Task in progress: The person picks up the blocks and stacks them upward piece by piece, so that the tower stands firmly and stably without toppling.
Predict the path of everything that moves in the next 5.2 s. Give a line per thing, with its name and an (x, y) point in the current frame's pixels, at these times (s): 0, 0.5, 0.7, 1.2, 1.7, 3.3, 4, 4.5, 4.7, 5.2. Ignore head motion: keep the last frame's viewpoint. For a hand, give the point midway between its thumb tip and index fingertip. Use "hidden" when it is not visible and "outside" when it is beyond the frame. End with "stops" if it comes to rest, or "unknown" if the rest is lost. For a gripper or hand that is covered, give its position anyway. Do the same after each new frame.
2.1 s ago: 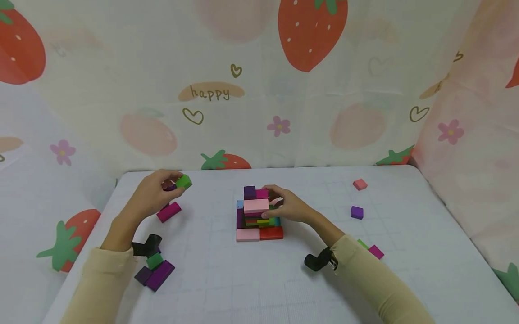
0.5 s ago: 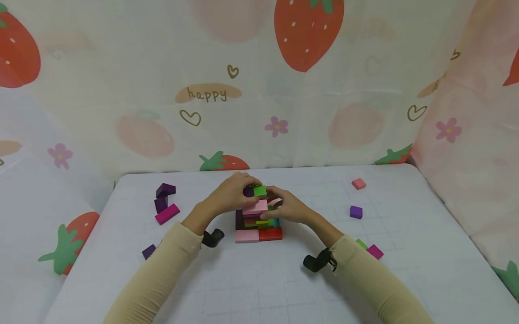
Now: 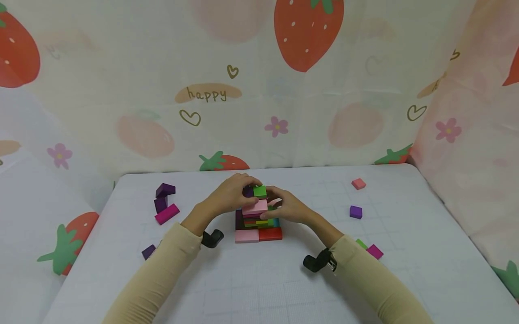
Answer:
dark purple cube block: (149, 251) (149, 251) (149, 251) (149, 251) (152, 251) (158, 249) (159, 244) (182, 220) (199, 208) (240, 203)
left hand: (257, 191) (243, 185) (214, 187) (164, 230) (156, 246) (159, 248) (162, 241) (184, 220) (200, 208) (238, 201)

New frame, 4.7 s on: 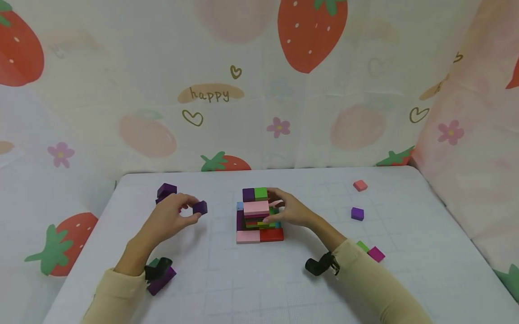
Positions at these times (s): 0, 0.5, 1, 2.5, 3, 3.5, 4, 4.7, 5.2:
dark purple cube block: (200, 208) (242, 204) (250, 206) stops
dark green cube block: (154, 263) (154, 263) (154, 263) (154, 263) (154, 263) (154, 263) (157, 265) (153, 259) (164, 239)
left hand: (201, 208) (240, 201) (247, 205) (248, 200) (242, 198) (173, 225) (161, 257) (157, 255) (167, 237)

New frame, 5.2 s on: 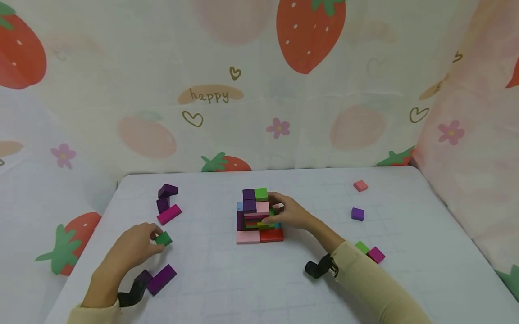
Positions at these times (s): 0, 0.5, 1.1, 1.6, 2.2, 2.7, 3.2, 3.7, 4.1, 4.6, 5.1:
dark green cube block: (164, 239) (196, 209) (236, 197) (262, 204) stops
left hand: (167, 237) (195, 208) (233, 198) (256, 204) (259, 204) (256, 205) (251, 200) (248, 198) (248, 198) (248, 197) (242, 197)

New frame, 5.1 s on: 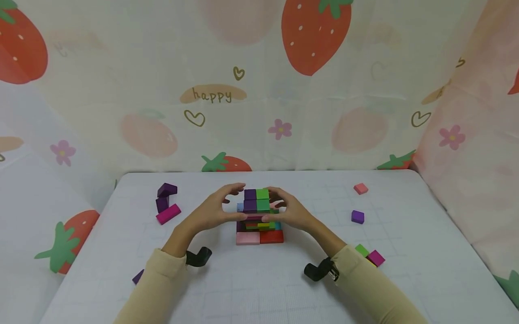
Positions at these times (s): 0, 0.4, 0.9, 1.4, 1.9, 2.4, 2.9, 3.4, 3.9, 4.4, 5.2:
dark purple cube block: (138, 277) (138, 277) (138, 277) (142, 279) (140, 273) (140, 272) (168, 241) (196, 210) (244, 190) (251, 190) (250, 191)
left hand: (243, 197) (200, 211) (164, 252) (151, 272) (147, 268) (148, 267) unknown

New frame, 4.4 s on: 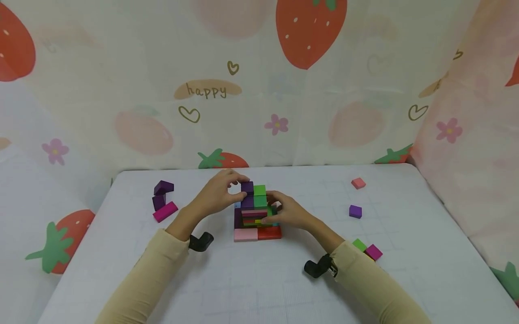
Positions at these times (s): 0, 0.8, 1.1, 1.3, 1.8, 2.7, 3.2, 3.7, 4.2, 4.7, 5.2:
bright violet cube block: (355, 212) (355, 212) (355, 212) (355, 212) (355, 212) (355, 212) (355, 212) (355, 211) (338, 199) (290, 181) (261, 185)
left hand: (245, 186) (175, 242) (164, 259) (160, 247) (186, 219) (246, 203) stops
right hand: (258, 204) (258, 204) (258, 204) (258, 204) (258, 204) (272, 197) (335, 198) (346, 210) (329, 198) (285, 182) (256, 185)

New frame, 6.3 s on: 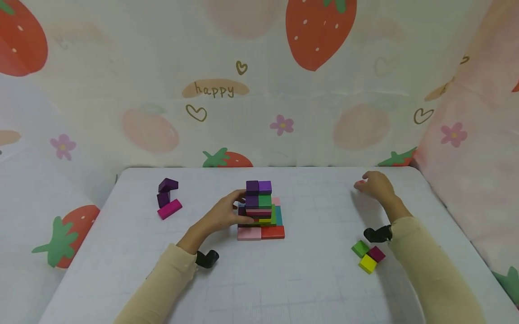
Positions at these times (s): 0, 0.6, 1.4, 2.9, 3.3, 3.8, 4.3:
salmon pink cube block: (360, 184) (358, 185) (327, 167) (252, 199) stops
right hand: (349, 180) (350, 185) (323, 169) (252, 199) (253, 199) (290, 190) (341, 204)

